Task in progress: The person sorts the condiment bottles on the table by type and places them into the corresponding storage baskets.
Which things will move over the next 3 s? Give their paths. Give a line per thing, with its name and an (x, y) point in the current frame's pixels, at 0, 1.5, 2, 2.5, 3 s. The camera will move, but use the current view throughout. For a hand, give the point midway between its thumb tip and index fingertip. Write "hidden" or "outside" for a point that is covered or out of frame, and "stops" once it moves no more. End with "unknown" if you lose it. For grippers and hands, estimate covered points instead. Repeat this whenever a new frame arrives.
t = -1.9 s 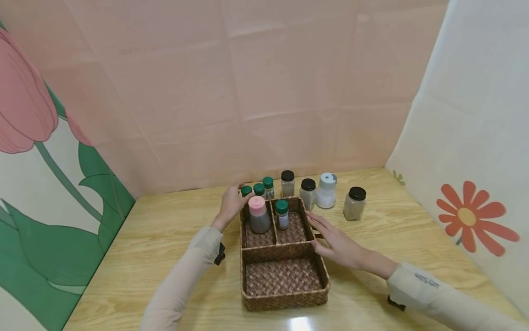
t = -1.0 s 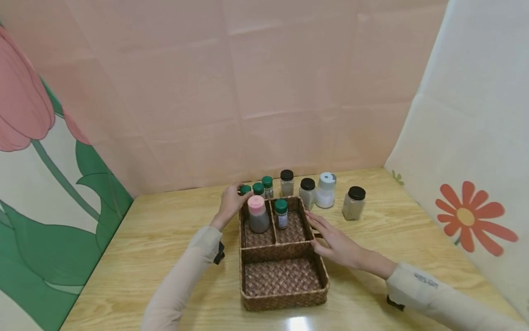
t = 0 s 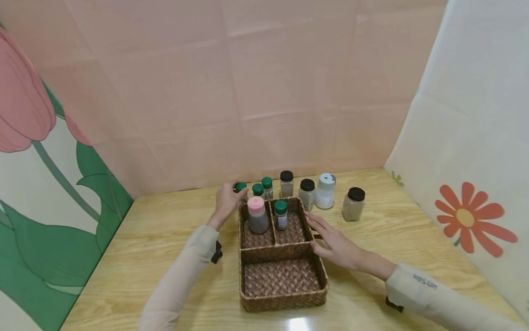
small green-capped spice bottle: (242, 190) (236, 176) (238, 172) (246, 167) (256, 169)
left hand: (259, 188) (252, 165) (255, 161) (264, 157) (275, 158)

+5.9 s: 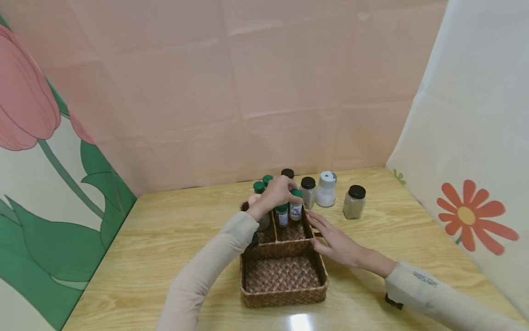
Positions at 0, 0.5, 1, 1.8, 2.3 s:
left hand: (314, 199) (314, 204) (315, 205) (313, 195) (309, 185)

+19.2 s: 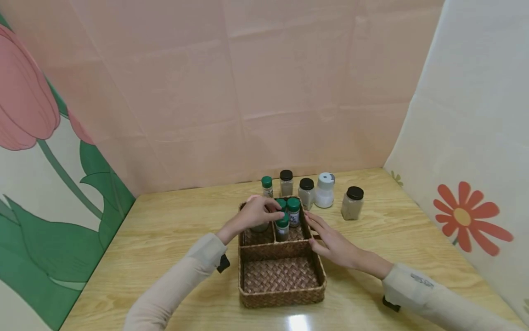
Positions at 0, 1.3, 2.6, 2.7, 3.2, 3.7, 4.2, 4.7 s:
left hand: (296, 212) (291, 199) (280, 184) (280, 183) (279, 180) (281, 180) stops

